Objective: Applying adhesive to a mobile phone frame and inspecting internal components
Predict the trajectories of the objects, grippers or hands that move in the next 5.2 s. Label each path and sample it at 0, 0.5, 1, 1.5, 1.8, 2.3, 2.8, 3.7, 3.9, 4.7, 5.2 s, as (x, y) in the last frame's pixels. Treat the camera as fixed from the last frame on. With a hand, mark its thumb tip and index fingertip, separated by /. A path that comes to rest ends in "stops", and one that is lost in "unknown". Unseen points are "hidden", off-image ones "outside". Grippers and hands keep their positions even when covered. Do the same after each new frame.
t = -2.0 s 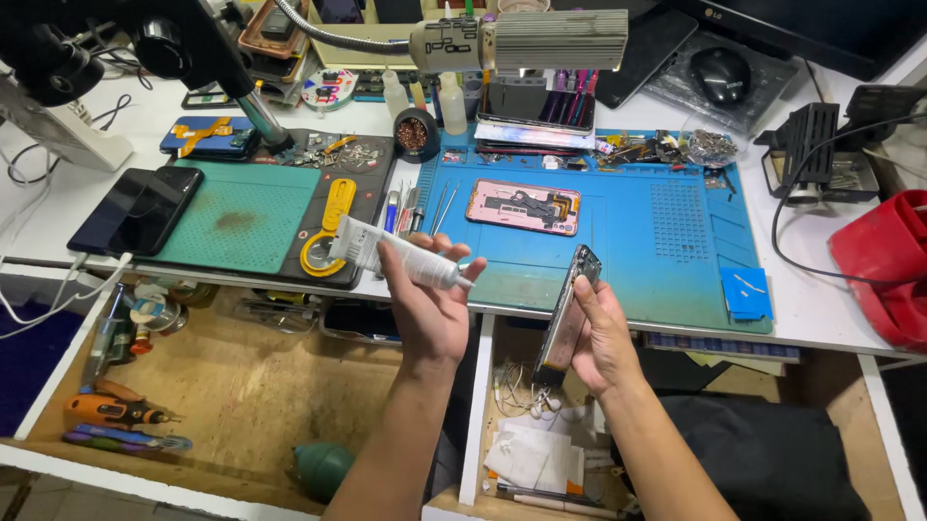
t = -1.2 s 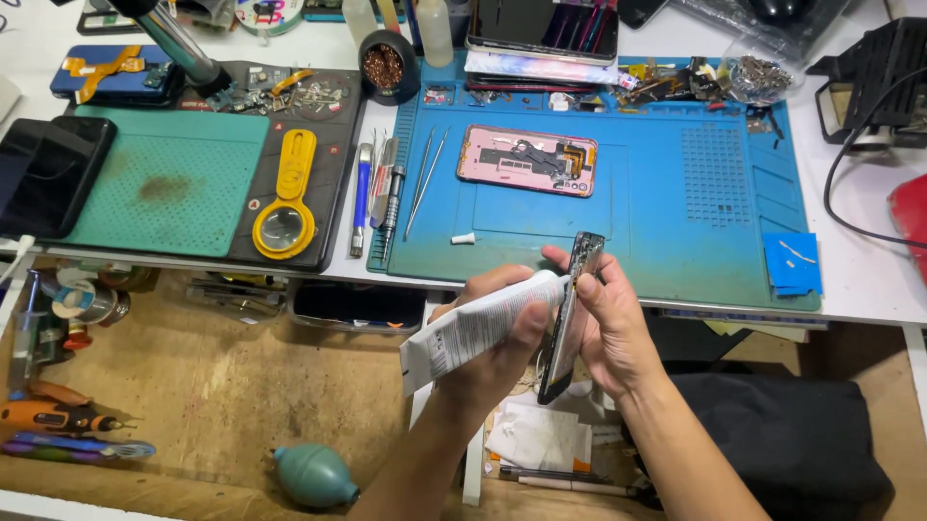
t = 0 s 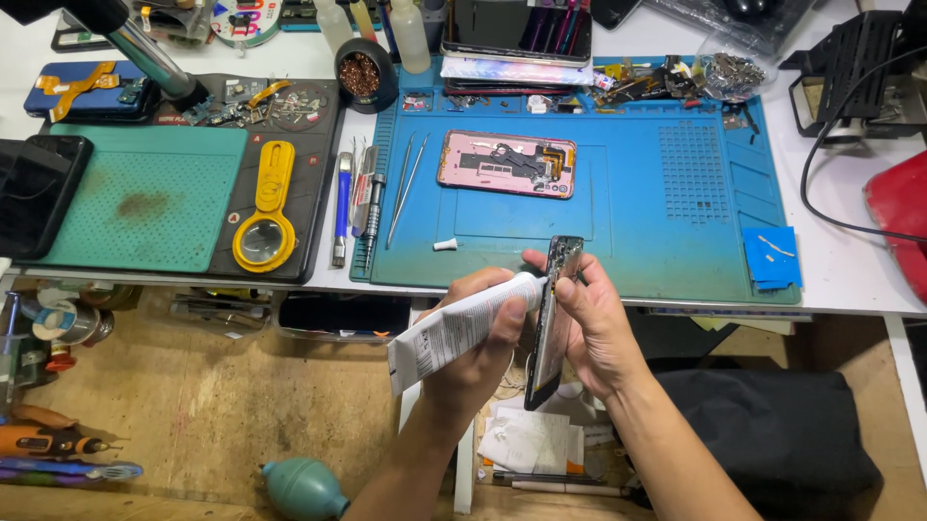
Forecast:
left hand: (517, 300)/(511, 278) (517, 300)/(510, 277) (516, 301)/(510, 279) (519, 306)/(514, 285) (521, 306)/(515, 284) (525, 304)/(517, 286) (522, 304)/(517, 286) (528, 309)/(520, 291) stops

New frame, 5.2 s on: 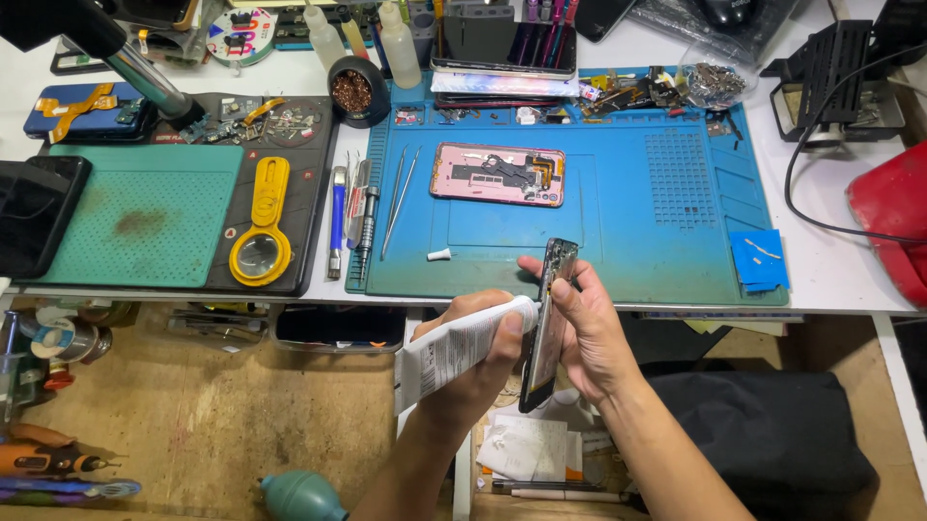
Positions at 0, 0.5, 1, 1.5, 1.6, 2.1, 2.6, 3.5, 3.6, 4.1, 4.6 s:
white adhesive tube: (462, 347) (463, 348) (463, 349) (464, 349) (463, 349) (462, 350) (428, 337) (210, 336) (171, 353) (264, 308) (271, 306)
black phone frame: (547, 326) (548, 325) (549, 324) (549, 324) (549, 323) (550, 323) (550, 322) (537, 343) (539, 341) (551, 331) (549, 330)
left hand: (514, 319)/(511, 302) (513, 321)/(511, 306) (515, 319)/(512, 308) (515, 322)/(514, 309) (515, 323)/(515, 312) (514, 325)/(514, 314) (487, 318)/(490, 308) (195, 305)/(218, 275) (155, 319)/(198, 287) (257, 286)/(291, 261) (266, 284)/(299, 258)
right hand: (554, 282)/(552, 265) (557, 281)/(554, 265) (558, 281)/(554, 266) (560, 280)/(556, 265) (562, 279)/(556, 264) (562, 279)/(555, 263) (561, 279)/(556, 266) (538, 292)/(541, 280) (545, 289)/(544, 279) (565, 276)/(542, 278) (562, 276)/(542, 278)

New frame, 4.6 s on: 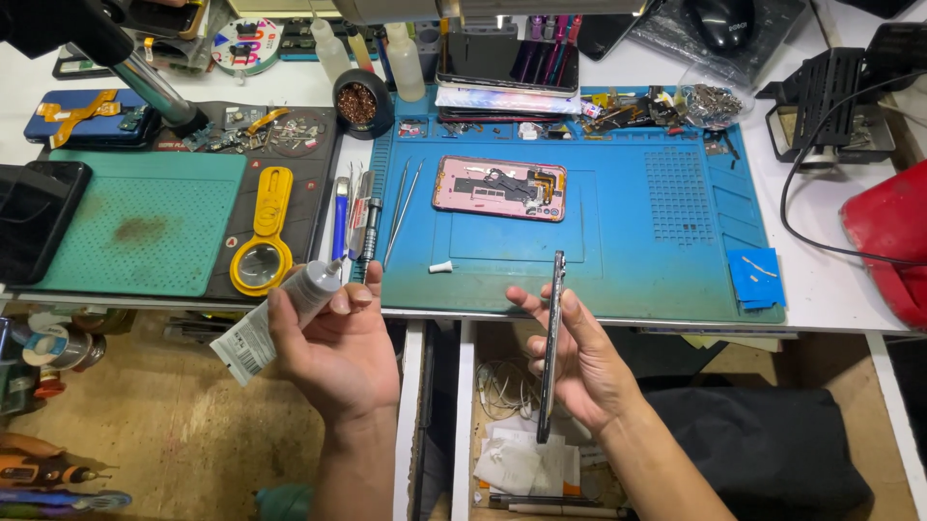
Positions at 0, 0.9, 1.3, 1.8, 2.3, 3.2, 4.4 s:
white adhesive tube: (275, 320) (453, 308) (490, 347) (558, 295) (560, 293) (589, 284) (590, 283)
black phone frame: (552, 346) (555, 370) (554, 378) (595, 333) (589, 330) (607, 320) (608, 323)
small white tube cap: (440, 266) (440, 266) (440, 266) (436, 267) (459, 276) (507, 294) (528, 311)
left hand: (271, 298)/(305, 272) (460, 287)/(485, 314) (478, 318)/(497, 288) (450, 294)/(445, 260) (441, 280)/(438, 259) (507, 314)/(506, 290) (525, 331)/(531, 315)
right hand: (565, 292)/(545, 293) (564, 315)/(523, 304) (558, 323)/(514, 314) (618, 280)/(579, 278) (616, 281)/(583, 280) (645, 276)/(609, 270) (648, 278)/(608, 270)

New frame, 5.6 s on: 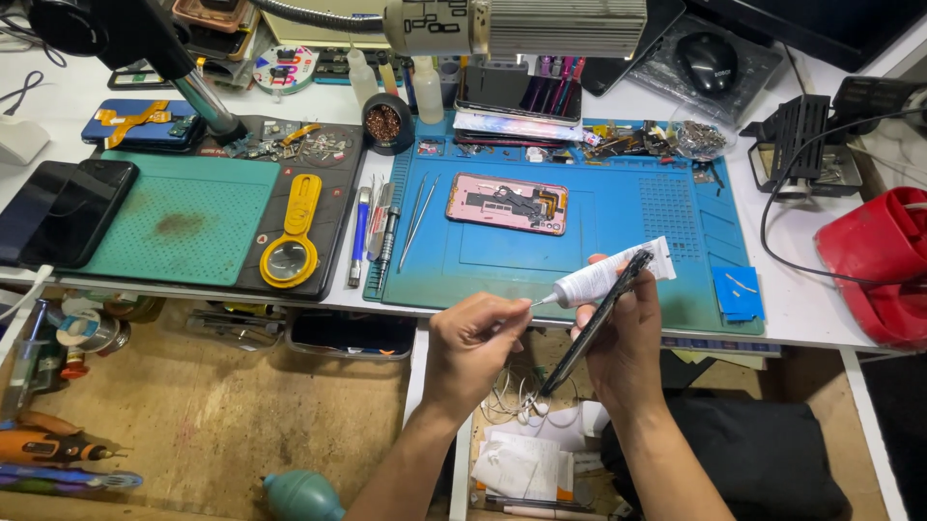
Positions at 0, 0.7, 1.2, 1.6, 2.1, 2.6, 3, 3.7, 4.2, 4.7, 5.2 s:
white adhesive tube: (610, 274) (598, 280) (601, 276) (594, 280) (597, 281) (597, 279) (598, 280) (601, 278) (597, 278) stops
black phone frame: (595, 323) (597, 320) (588, 328) (581, 331) (576, 330) (578, 329) (577, 329) (579, 328) (574, 329) stops
left hand: (526, 316)/(530, 307) (533, 318)/(535, 310) (531, 319)/(533, 311) (504, 296)/(519, 330) (533, 312)/(523, 340) (518, 300)/(517, 352) (534, 325)/(517, 311) (537, 318)/(524, 301) (525, 304)/(531, 336) (525, 309)/(533, 339) (528, 312)/(538, 345)
right hand: (631, 293)/(627, 274) (635, 286)/(617, 275) (623, 292)/(615, 271) (614, 300)/(608, 278) (598, 301)/(603, 283) (597, 301)/(606, 285) (598, 302)/(608, 284) (595, 299)/(608, 283) (591, 304)/(605, 288) stops

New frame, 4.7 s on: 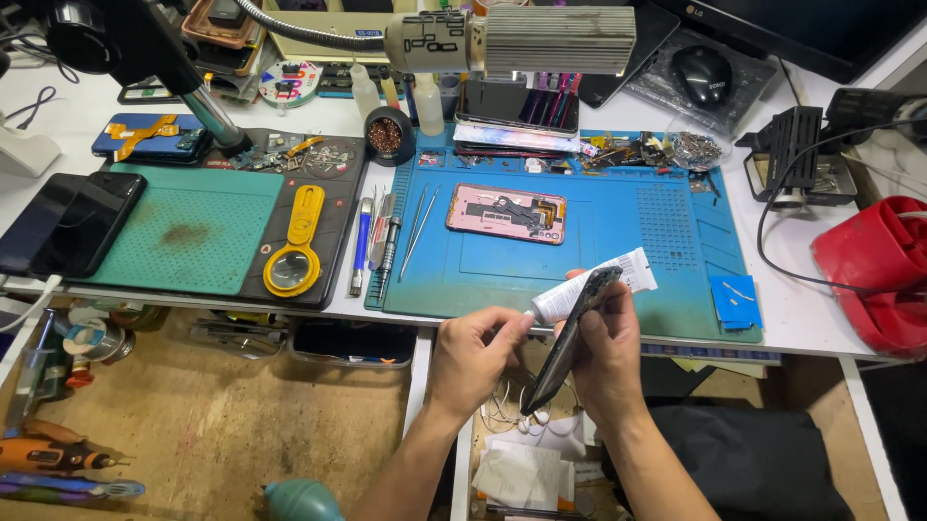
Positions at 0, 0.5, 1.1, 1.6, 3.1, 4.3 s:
white adhesive tube: (589, 288) (586, 288) (587, 288) (586, 289) (287, 346) (331, 418)
small white tube cap: (527, 317) (521, 320) (524, 313) (524, 318) (175, 325) (293, 372)
left hand: (523, 316)/(531, 346) (526, 319)/(536, 352) (520, 313)/(526, 347) (516, 322)/(530, 357) (206, 330)/(226, 313) (585, 349)/(569, 307)
right hand: (588, 313)/(599, 294) (590, 315)/(601, 294) (586, 317)/(596, 295) (582, 321)/(593, 298) (571, 307)/(560, 299) (586, 298)/(581, 277)

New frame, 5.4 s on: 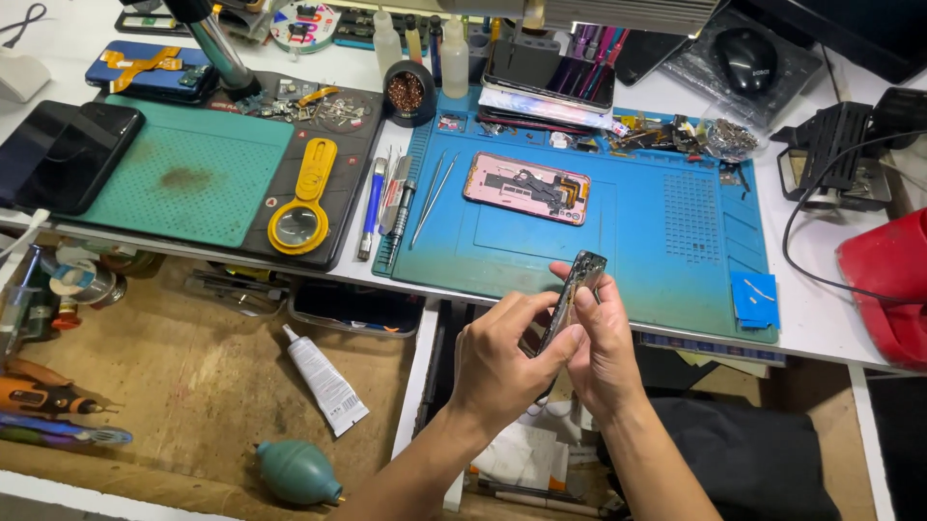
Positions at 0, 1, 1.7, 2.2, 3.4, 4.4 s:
black phone frame: (566, 321) (571, 320) (562, 331) (560, 332) (556, 334) (554, 338)
left hand: (575, 329)/(559, 301) (573, 324)/(563, 300) (559, 315)/(559, 297) (549, 307)/(556, 300) stops
right hand: (581, 292)/(577, 272) (577, 293)/(584, 279) (565, 299)/(584, 280) stops

